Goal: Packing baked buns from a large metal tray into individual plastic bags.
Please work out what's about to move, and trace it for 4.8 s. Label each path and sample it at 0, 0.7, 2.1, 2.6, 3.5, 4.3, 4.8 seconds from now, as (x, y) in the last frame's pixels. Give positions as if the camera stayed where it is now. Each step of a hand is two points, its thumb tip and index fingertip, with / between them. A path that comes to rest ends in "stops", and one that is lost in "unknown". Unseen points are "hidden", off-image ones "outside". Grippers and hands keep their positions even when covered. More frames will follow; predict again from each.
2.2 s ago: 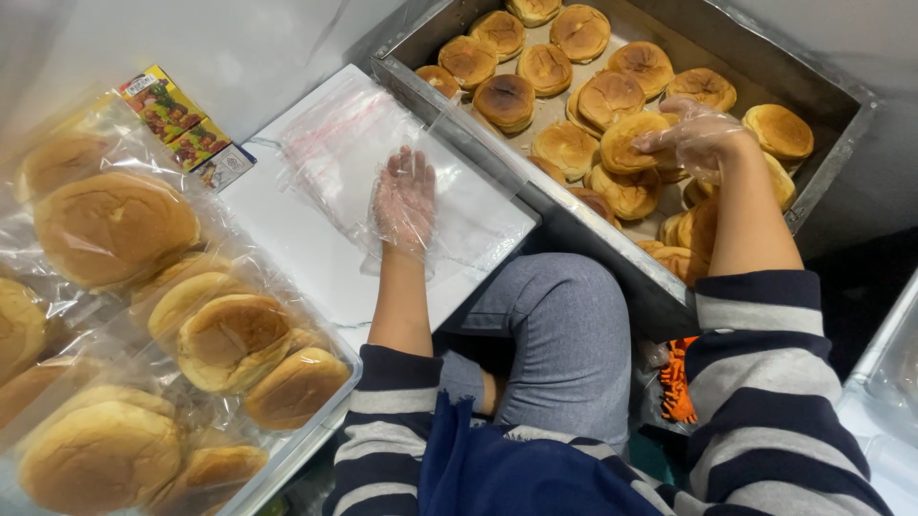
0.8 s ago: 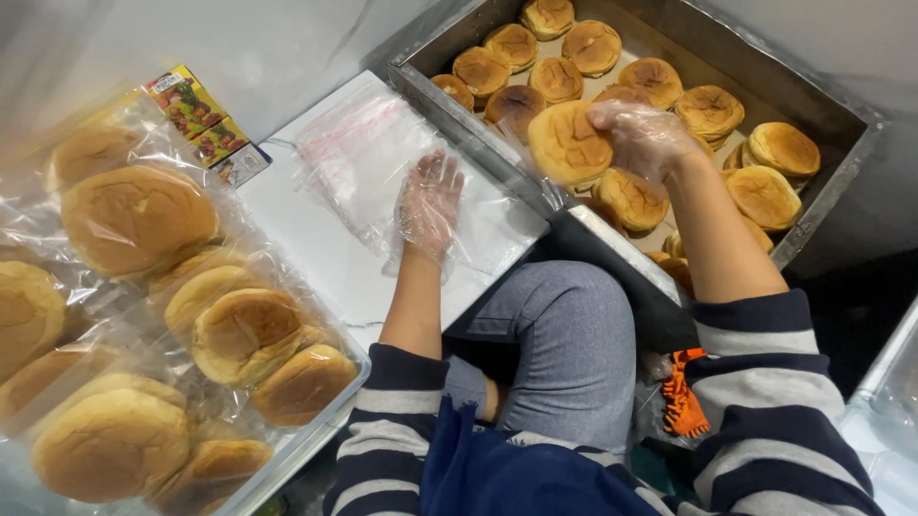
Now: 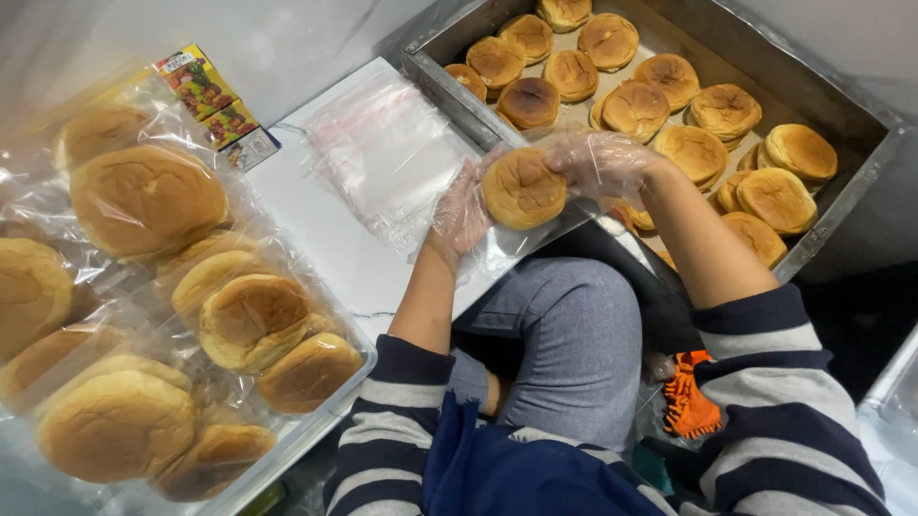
golden baked bun: (524, 188) (470, 163) (496, 183) (494, 190) (500, 191) (514, 184) (482, 235)
clear plastic bag: (519, 201) (479, 147) (493, 161) (494, 175) (500, 191) (519, 183) (497, 228)
left hand: (463, 157)/(498, 148) (431, 154)/(447, 144) (444, 154)/(445, 160) (438, 154)/(441, 166) (434, 155)/(438, 176) (502, 189)/(493, 164) (460, 247)/(452, 222)
right hand: (550, 163)/(538, 150) (586, 104)/(563, 126) (550, 137)/(564, 130) (546, 155)/(538, 137) (549, 140)/(544, 148) (558, 129)/(552, 141) (557, 121)/(557, 123)

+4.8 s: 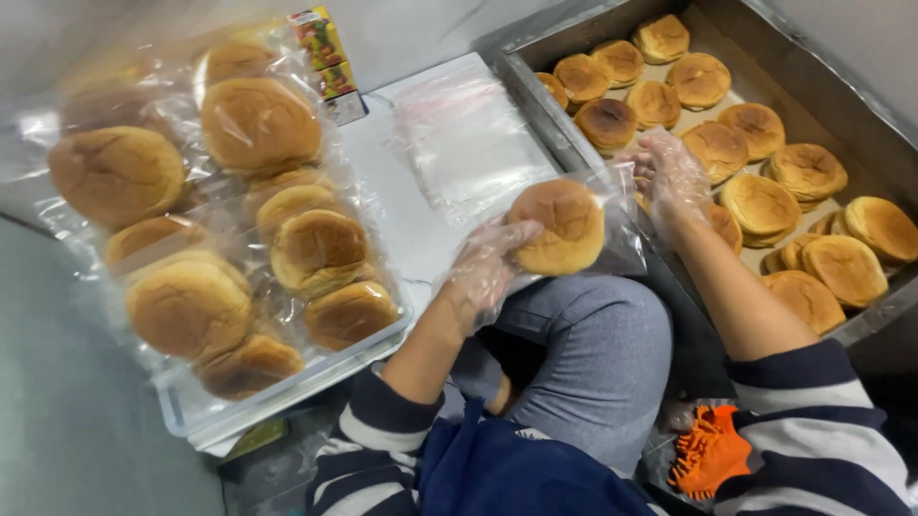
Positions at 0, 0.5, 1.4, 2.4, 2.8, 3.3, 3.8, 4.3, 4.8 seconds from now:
golden baked bun: (555, 226) (63, 200) (124, 202) (127, 209) stops
clear plastic bag: (571, 224) (77, 186) (124, 197) (125, 205) stops
left hand: (539, 228)/(532, 207) (25, 238)/outside (37, 198)/(32, 196) (219, 241)/(127, 177) (540, 235)/(518, 194) (454, 141)/(407, 128) (448, 140)/(395, 129) (431, 145)/(379, 142) (420, 133)/(419, 139)
right hand: (651, 136)/(650, 138) (649, 139)/(646, 139) (641, 148)/(639, 144) (655, 134)/(647, 140) (640, 141)/(641, 142) (626, 146)/(635, 144) stops

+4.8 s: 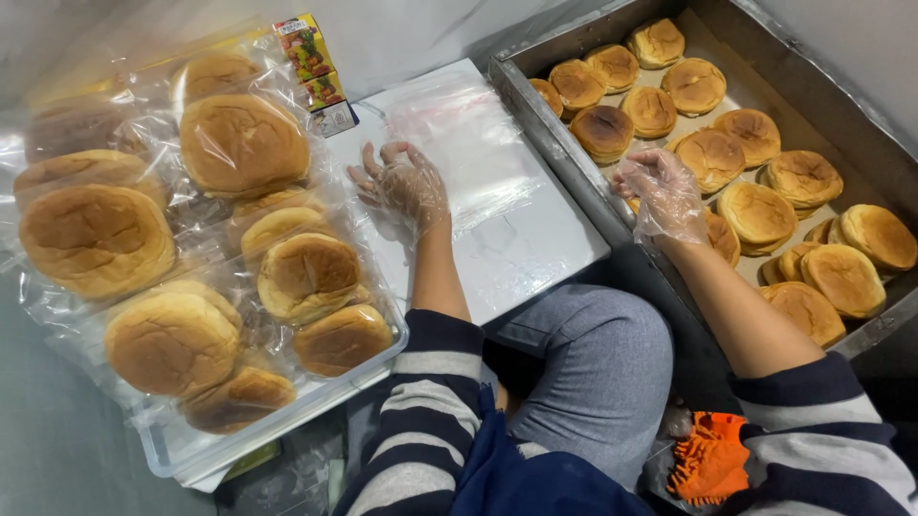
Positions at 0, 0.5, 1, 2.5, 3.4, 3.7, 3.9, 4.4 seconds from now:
clear plastic bag: (462, 149) (462, 149) (462, 149) (544, 154) (592, 207) (606, 207) (614, 198) (612, 215)
left hand: (412, 149)/(411, 155) (422, 148)/(384, 140) (437, 158)/(411, 150) (491, 132)/(484, 127) (574, 185)/(583, 182) (581, 191)/(591, 187) (581, 187)/(593, 182) (588, 200)/(601, 198)
right hand: (622, 165)/(632, 152) (620, 165)/(628, 151) (619, 168)/(626, 152) (632, 163)/(633, 135) (696, 126)/(675, 127) (722, 122)/(731, 105) (704, 134)/(714, 121) (656, 161)/(690, 120)

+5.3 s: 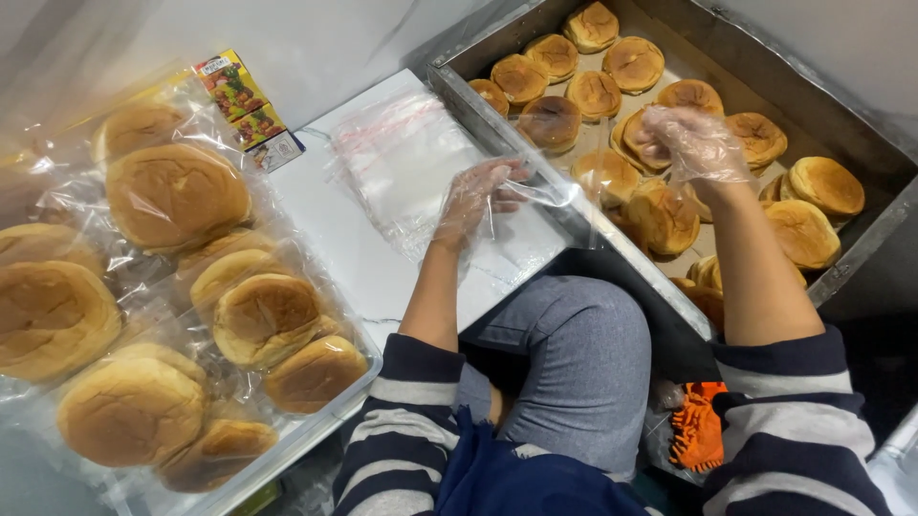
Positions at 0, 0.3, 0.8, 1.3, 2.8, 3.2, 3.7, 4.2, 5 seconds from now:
clear plastic bag: (548, 191) (551, 179) (553, 177) (551, 172) (535, 178) (530, 163) (546, 159) (554, 155) (564, 200)
left hand: (507, 168)/(517, 161) (505, 168)/(516, 158) (514, 178)/(520, 165) (513, 173)/(516, 152) (463, 149)/(489, 120) (460, 145)/(482, 115) (526, 129)/(541, 95) (522, 120)/(536, 97) (499, 143)/(534, 115)
right hand: (647, 129)/(646, 129) (611, 157)/(621, 148) (600, 158)/(619, 154) (611, 139)/(598, 155) (564, 192)/(574, 166) (602, 142)/(584, 153) (593, 160)/(589, 149) (609, 150)/(598, 160) (626, 126)/(543, 146)

